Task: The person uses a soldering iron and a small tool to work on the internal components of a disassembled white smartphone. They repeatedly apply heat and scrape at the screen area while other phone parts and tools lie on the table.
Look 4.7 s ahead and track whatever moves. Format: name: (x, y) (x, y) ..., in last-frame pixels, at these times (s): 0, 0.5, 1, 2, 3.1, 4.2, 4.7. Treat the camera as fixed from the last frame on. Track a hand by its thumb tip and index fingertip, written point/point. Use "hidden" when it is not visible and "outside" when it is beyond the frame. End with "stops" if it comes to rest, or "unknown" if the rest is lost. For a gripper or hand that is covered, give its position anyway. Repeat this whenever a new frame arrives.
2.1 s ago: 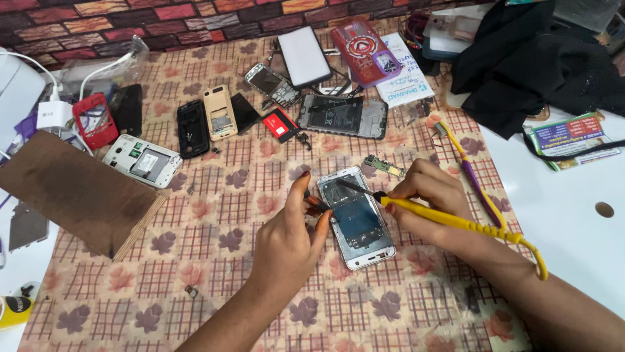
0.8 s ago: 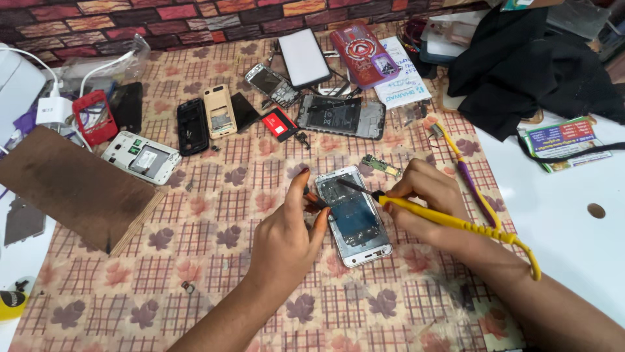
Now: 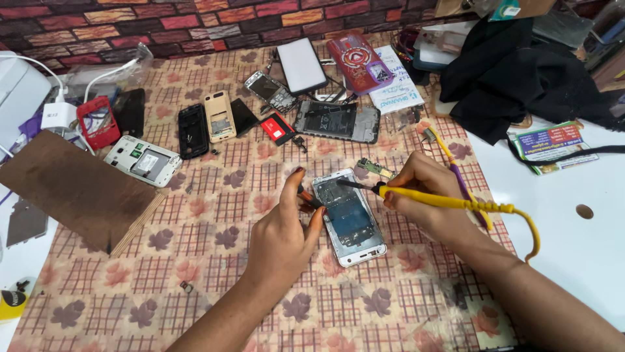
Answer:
yellow soldering iron: (426, 198) (429, 193) (431, 195) (422, 212) (426, 204) (427, 212) (434, 192)
right hand: (393, 198)/(398, 190) (397, 192)/(401, 187) (394, 193)/(398, 188) (390, 209)/(391, 202) (389, 198)/(396, 192) (391, 203)/(400, 198) (398, 187)/(403, 185)

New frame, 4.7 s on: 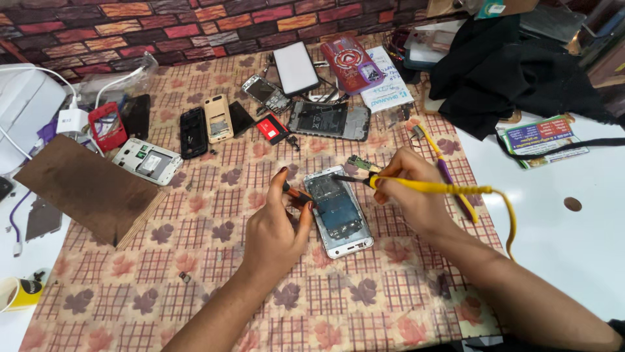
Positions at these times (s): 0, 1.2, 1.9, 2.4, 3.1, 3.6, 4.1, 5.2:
yellow soldering iron: (415, 186) (420, 200) (418, 195) (419, 197) (413, 205) (423, 193) (410, 204) (401, 220)
left hand: (307, 207)/(282, 171) (303, 207)/(283, 172) (310, 211)/(288, 176) (314, 211)/(294, 178) stops
right hand: (382, 181)/(386, 180) (386, 199)/(397, 198) (385, 194)/(391, 188) (383, 193)/(393, 189) (381, 198)/(387, 195) (387, 190)/(394, 187) (378, 199)/(385, 192) (369, 212)/(375, 202)

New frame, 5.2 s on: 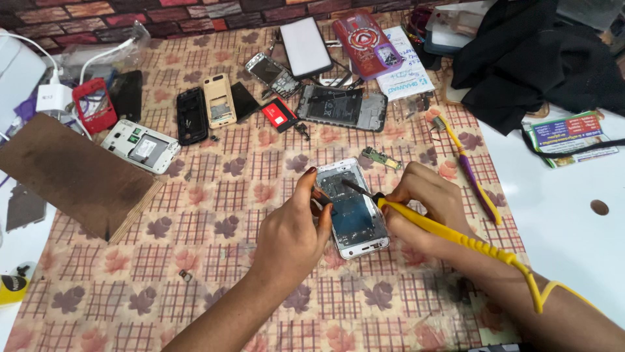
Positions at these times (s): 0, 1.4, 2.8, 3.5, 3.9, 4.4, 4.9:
yellow soldering iron: (428, 224) (440, 181) (397, 262) (432, 209) (424, 224) (435, 194) (450, 173)
right hand: (392, 213)/(399, 203) (403, 177)/(409, 176) (381, 249)/(392, 242) (397, 202)/(403, 191) (390, 211)/(396, 203) (398, 185)/(404, 184) (414, 169)/(418, 169)

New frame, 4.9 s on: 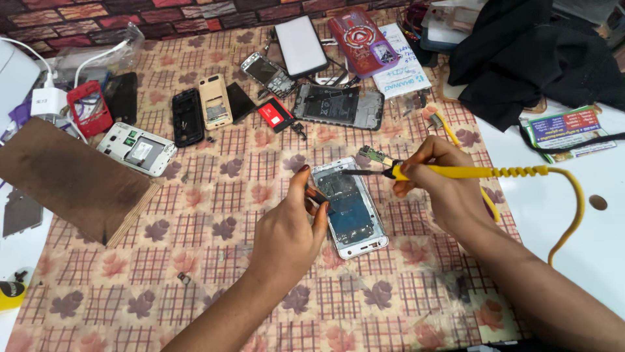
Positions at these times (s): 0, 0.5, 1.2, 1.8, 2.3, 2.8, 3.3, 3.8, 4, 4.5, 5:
yellow soldering iron: (444, 171) (432, 195) (448, 169) (434, 197) (445, 172) (431, 196) (437, 185) (427, 200) (431, 190) (446, 183) (438, 198)
right hand: (409, 167)/(413, 167) (393, 186)/(401, 185) (412, 164)/(418, 164) (393, 189)/(407, 185) (410, 167)/(414, 168) (396, 184)/(403, 183) (398, 177)/(406, 177) (391, 187)/(401, 187) (393, 179)/(401, 181) (402, 178)/(414, 180) (397, 189)/(409, 188)

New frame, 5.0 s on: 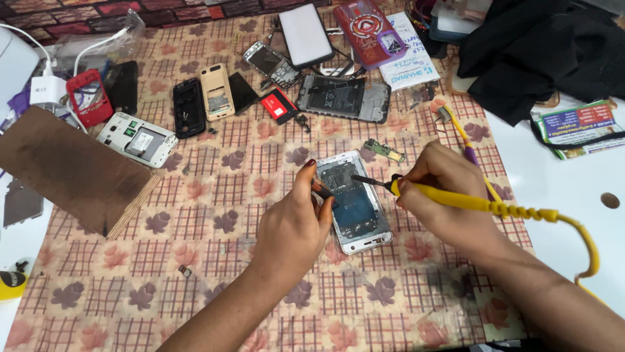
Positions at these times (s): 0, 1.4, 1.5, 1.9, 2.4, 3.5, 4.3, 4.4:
yellow soldering iron: (449, 198) (446, 198) (444, 202) (431, 223) (427, 227) (461, 161) (461, 188) (458, 194)
right hand: (406, 188)/(419, 187) (405, 186)/(414, 185) (405, 189)/(415, 189) (395, 206)/(406, 200) (391, 206)/(401, 203) (417, 163)/(420, 144) (414, 194)/(421, 184) (410, 193)/(418, 188)

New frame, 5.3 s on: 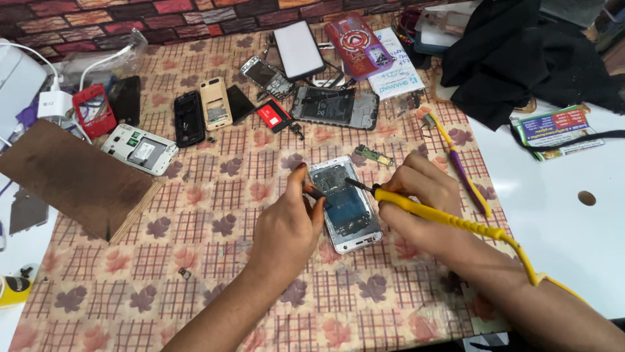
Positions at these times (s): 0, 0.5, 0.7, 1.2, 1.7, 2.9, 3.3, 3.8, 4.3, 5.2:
yellow soldering iron: (426, 212) (449, 170) (444, 175) (414, 229) (446, 173) (445, 199) (444, 203) (441, 202) (431, 207) (439, 205)
right hand: (388, 205)/(393, 198) (414, 176)/(415, 173) (407, 184)/(408, 180) (380, 213)/(388, 215) (404, 177)/(412, 174) (402, 194)/(409, 185) (403, 199)/(406, 187) (397, 205)/(406, 196) (389, 227)/(401, 201) (392, 204)/(402, 195)

